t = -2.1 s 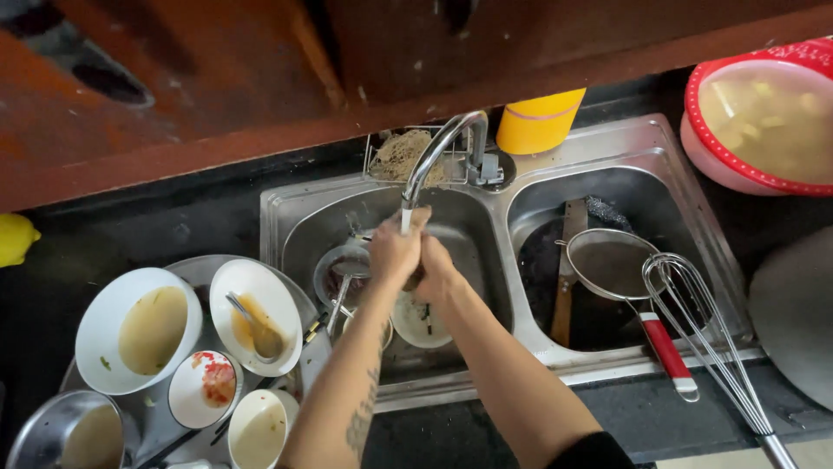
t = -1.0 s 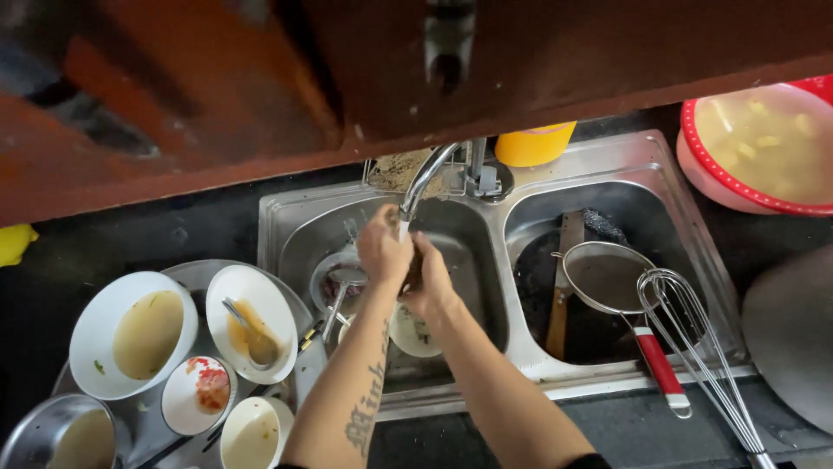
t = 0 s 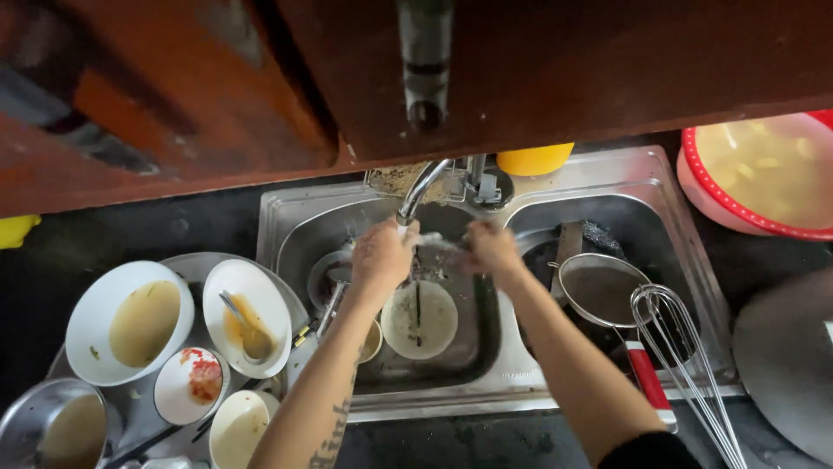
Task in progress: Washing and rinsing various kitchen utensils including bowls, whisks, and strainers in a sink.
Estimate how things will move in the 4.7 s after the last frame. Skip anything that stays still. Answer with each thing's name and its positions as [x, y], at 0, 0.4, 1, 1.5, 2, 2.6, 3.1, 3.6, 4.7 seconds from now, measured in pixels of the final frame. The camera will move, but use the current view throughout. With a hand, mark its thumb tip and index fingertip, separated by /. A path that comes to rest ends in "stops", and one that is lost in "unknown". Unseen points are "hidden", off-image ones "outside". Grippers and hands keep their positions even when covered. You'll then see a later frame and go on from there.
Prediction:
brown cloth: [436, 250] [412, 258] [409, 264] [378, 299] [424, 293] [431, 296] [416, 314] [408, 308] [424, 335]
left hand: [417, 235]/[399, 232] [413, 245]/[411, 235] [415, 246]/[413, 234] [382, 311]/[379, 285] [414, 297]/[429, 268] [413, 317]/[423, 272] [408, 290]/[406, 292] [398, 318]/[397, 309] [426, 314]/[418, 315]
right hand: [467, 226]/[476, 229] [494, 188]/[497, 181] [418, 298]/[408, 241] [390, 302]/[363, 280] [433, 324]/[434, 284] [410, 305]/[418, 303] [397, 332]/[411, 327] [418, 297]/[425, 305] [407, 372]/[429, 352]

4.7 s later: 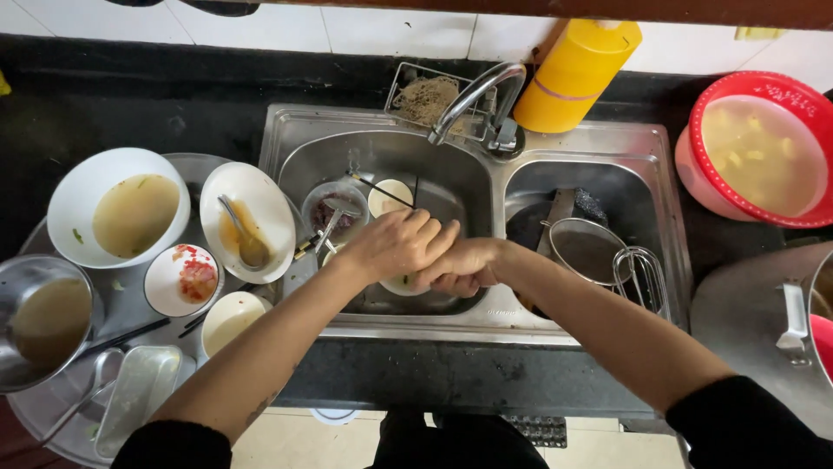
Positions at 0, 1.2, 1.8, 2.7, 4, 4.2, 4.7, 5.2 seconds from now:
brown cloth: [436, 258] [417, 240] [435, 260] [531, 317] outside outside outside outside
left hand: [442, 238]/[433, 238] [404, 250]/[402, 248] [445, 276]/[434, 269] [448, 329]/[457, 300] outside outside outside outside
right hand: [414, 290]/[438, 274] [423, 246]/[427, 233] [439, 238]/[424, 218] [545, 331]/[530, 296] outside outside outside outside

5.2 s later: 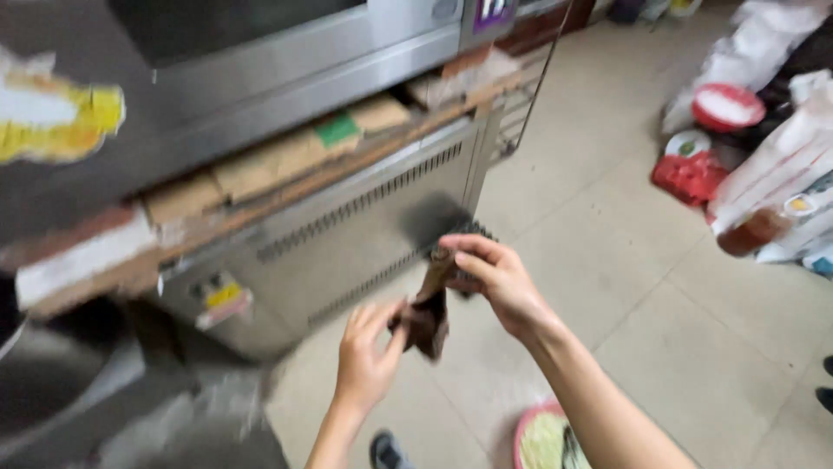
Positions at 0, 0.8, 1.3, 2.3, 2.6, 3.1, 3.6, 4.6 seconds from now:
brown cloth: [431, 302] [416, 223] [401, 131] [332, 71] outside [310, 34] [336, 19] [329, 8]
left hand: [407, 325]/[408, 298] [393, 188]/[390, 180] [348, 94]/[350, 89] outside outside outside outside [316, 196]/[288, 176]
right hand: [454, 254]/[441, 240] [425, 107]/[410, 86] [454, 31]/[450, 27] outside outside outside outside [417, 124]/[411, 122]

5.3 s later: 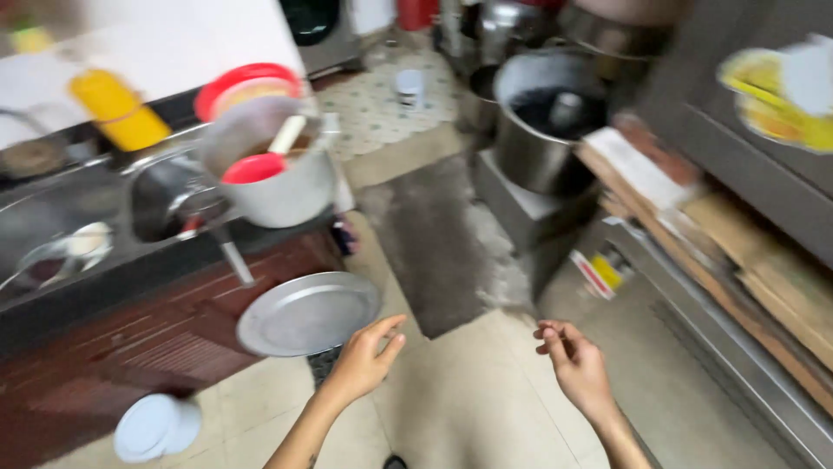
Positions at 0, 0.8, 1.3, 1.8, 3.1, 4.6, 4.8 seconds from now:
large metal whisk: [219, 234] [170, 226] [175, 211] [94, 205] outside outside outside
chrome faucet lever: hidden [79, 150] [79, 150] [79, 150] [129, 159] [112, 152] [112, 152]
left hand: [401, 339]/[406, 319] [48, 460]/[41, 448] [21, 446]/[22, 436] outside outside outside outside
right hand: [550, 331]/[540, 331] [237, 275]/[254, 253] [248, 258]/[259, 244] [191, 256]/[210, 254] [131, 151]/[146, 157] [28, 189]/[52, 221] [4, 191]/[33, 208]

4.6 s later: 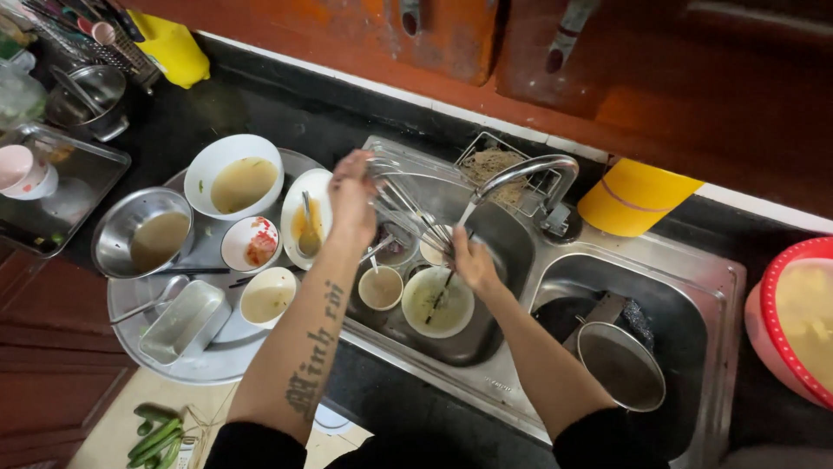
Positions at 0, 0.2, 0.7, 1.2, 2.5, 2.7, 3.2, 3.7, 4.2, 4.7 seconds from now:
large metal whisk: [419, 221] [404, 211] [490, 252] [476, 245] [492, 248] [487, 255] [487, 246] [488, 249] [506, 271] [513, 266]
left hand: [366, 156]/[372, 154] [324, 158]/[327, 169] [486, 237]/[476, 232] [446, 184]/[434, 194] [510, 240]/[495, 244] [469, 210]/[454, 220] [501, 239]/[487, 246] [499, 242]/[486, 245] [458, 200]/[455, 211] [461, 197]/[458, 208]
right hand: [458, 226]/[444, 266] [436, 205]/[438, 230] [493, 224]/[502, 256] [498, 233]/[497, 263] [510, 240]/[505, 269] [500, 260]/[499, 273] [493, 267]/[504, 262] [486, 272]/[498, 277] [538, 298]/[554, 324] [549, 280]/[558, 321]

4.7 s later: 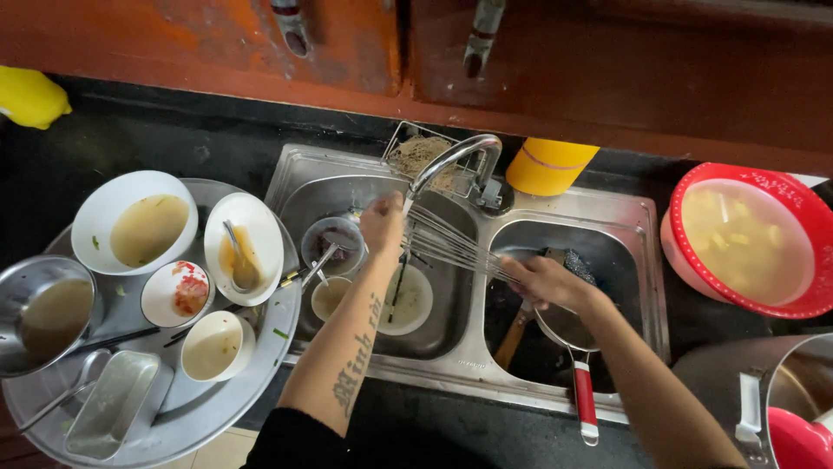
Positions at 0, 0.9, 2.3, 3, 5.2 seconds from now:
large metal whisk: [466, 253] [340, 221] [374, 244] [520, 273] outside
left hand: [400, 196]/[399, 207] [254, 170]/[225, 183] [276, 205]/[269, 220] [365, 298]/[367, 266] unknown
right hand: [501, 258]/[519, 295] [431, 215]/[438, 244] [442, 270]/[453, 239] [541, 286]/[558, 276] [375, 259]/[365, 169]

